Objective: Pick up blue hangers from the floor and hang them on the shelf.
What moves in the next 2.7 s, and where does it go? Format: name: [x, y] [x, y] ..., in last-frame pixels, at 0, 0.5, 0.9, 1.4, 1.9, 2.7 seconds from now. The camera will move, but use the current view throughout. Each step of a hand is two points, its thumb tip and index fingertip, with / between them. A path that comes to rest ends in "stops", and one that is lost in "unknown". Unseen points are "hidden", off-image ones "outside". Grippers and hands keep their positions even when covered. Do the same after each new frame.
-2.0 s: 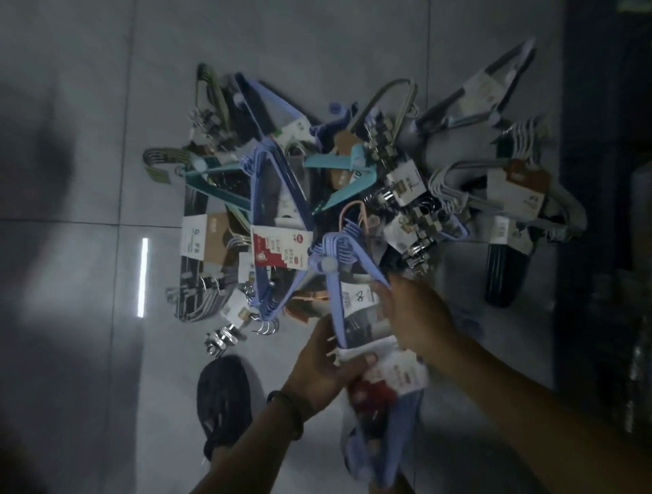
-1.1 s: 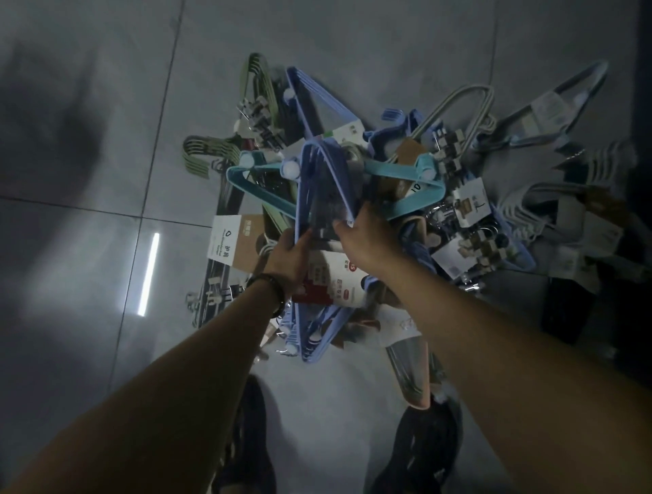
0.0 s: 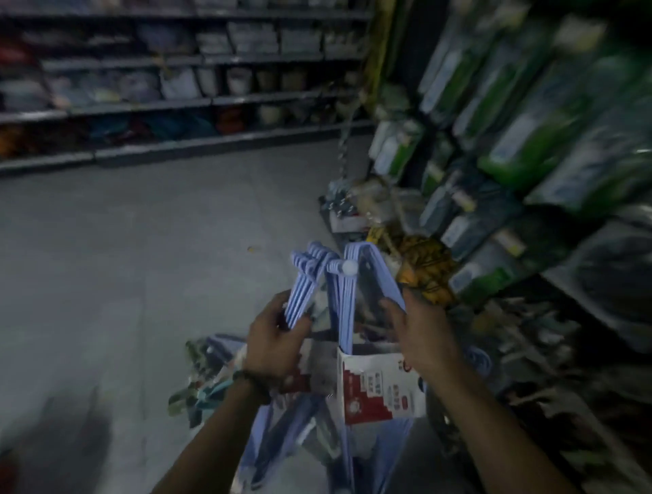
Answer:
blue hanger bundle with red-white label: [380, 385] outside outside outside hidden hidden
blue hanger bundle with red-white label: [301, 369] [468, 337] outside outside outside outside
left hand: [304, 319]/[305, 301] [498, 277]/[517, 264] outside unknown
right hand: [385, 298]/[388, 303] outside outside unknown

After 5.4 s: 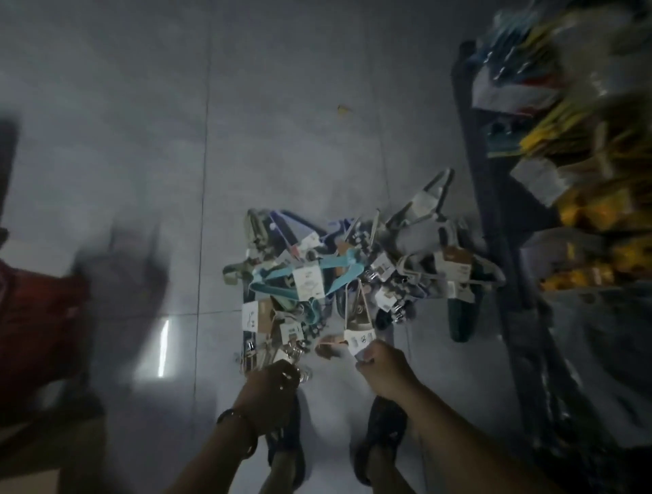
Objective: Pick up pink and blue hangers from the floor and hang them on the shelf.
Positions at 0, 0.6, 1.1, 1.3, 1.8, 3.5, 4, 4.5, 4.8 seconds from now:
pink and pale green hanger bundle: [358, 336] [360, 340] [357, 340] [347, 343] [334, 344] [283, 342] [269, 329] [295, 474] hidden
turquoise hanger bundle: [308, 280] [308, 280] [308, 280] [308, 280] [308, 280] [318, 271] [314, 307] hidden hidden
left hand: [292, 381]/[301, 381] [336, 363]/[323, 344] [338, 356]/[316, 350] [351, 367]/[342, 359] [307, 351]/[312, 344] [278, 345]/[277, 341] [284, 318]/[296, 317] [276, 449]/[365, 355] unknown
right hand: [356, 363]/[362, 359] [362, 345]/[368, 339] [363, 345]/[363, 345] [352, 351]/[351, 346] [327, 341]/[329, 314] [325, 261]/[331, 253] [327, 304]/[339, 304] unknown

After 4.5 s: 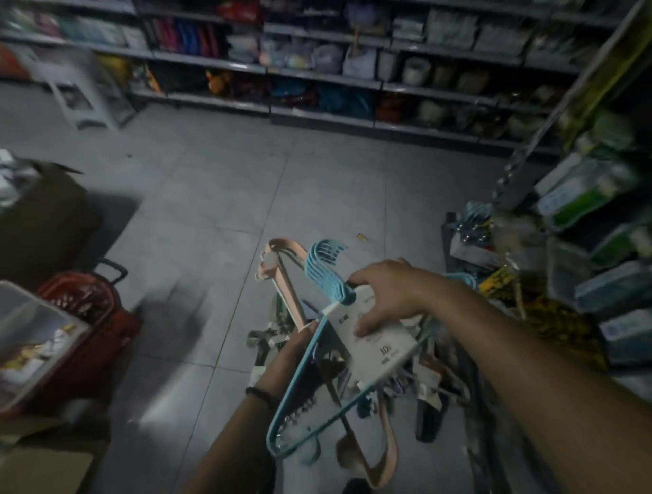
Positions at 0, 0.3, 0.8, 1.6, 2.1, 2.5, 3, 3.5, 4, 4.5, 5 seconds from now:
pink and pale green hanger bundle: [321, 351] [350, 307] [627, 281] outside outside hidden hidden hidden hidden hidden hidden
turquoise hanger bundle: [372, 336] [434, 286] outside outside outside hidden outside hidden hidden hidden hidden
left hand: [327, 321]/[343, 322] [345, 314]/[345, 320] outside/[616, 263] unknown
right hand: [351, 337]/[345, 291] [441, 278]/[446, 243] outside unknown

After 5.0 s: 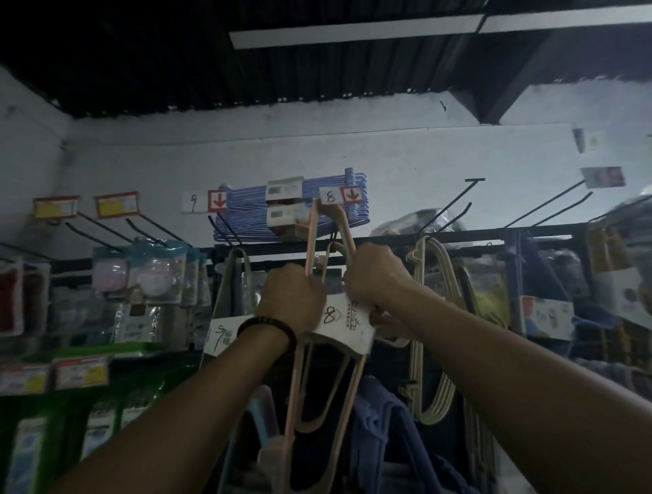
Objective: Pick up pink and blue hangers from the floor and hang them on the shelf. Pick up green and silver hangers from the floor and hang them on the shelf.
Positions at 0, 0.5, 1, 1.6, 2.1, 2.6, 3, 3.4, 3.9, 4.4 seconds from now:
pink and pale green hanger bundle: [338, 322] [343, 320] [344, 336] [332, 336] hidden hidden hidden hidden hidden hidden
left hand: [309, 273]/[307, 297] [322, 269]/[323, 291] [349, 312]/[320, 278] [312, 379]/[305, 368] unknown
right hand: [350, 269]/[359, 272] [358, 271]/[364, 277] [353, 295]/[359, 288] [325, 323]/[331, 297] unknown

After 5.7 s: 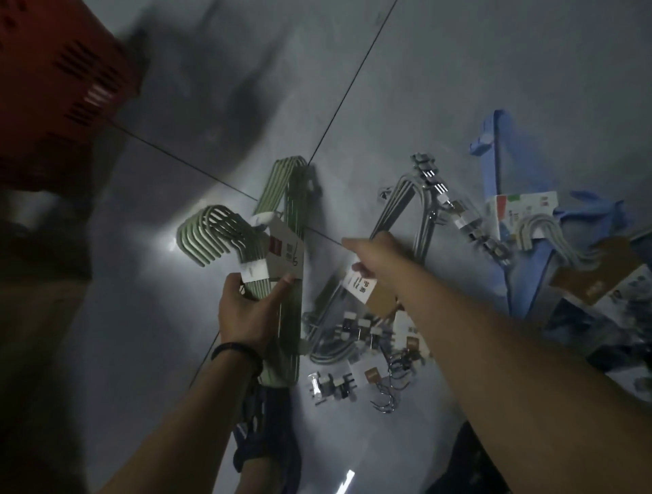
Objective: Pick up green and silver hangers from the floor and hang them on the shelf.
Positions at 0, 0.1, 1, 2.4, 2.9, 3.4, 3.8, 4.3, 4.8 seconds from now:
green hanger bundle: [275, 260] [278, 263] [251, 209] [410, 337] outside hidden hidden hidden hidden
silver hanger bundle with brown-white label: [375, 280] [372, 281] [408, 201] [477, 441] outside hidden hidden hidden hidden
left hand: [287, 275]/[265, 275] [291, 281]/[268, 277] [269, 256]/[246, 250] [415, 353]/[398, 338] unknown
right hand: [339, 238]/[360, 251] [341, 230]/[362, 245] outside/[436, 119] [528, 347]/[494, 409] unknown

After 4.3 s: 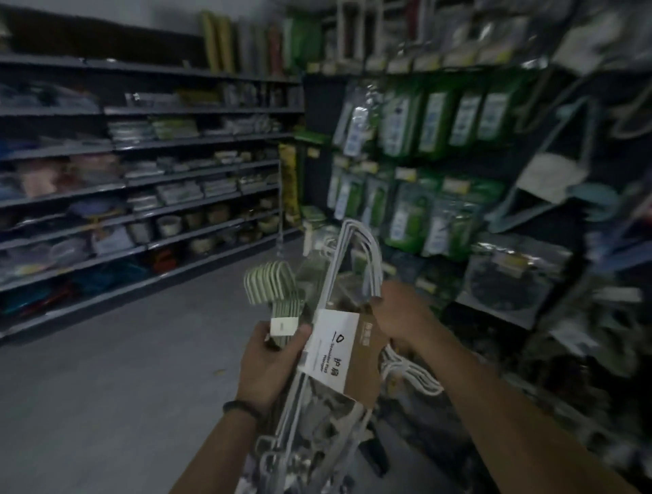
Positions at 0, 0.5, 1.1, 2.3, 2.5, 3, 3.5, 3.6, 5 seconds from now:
green hanger bundle: [287, 324] [549, 280] outside outside outside outside outside outside [593, 53]
silver hanger bundle with brown-white label: [343, 356] outside outside outside outside outside outside outside outside
left hand: [308, 330]/[296, 332] [565, 295]/[535, 280] outside outside outside outside outside outside [576, 9]/[582, 25]
right hand: [373, 293]/[382, 307] outside outside outside outside outside outside outside outside

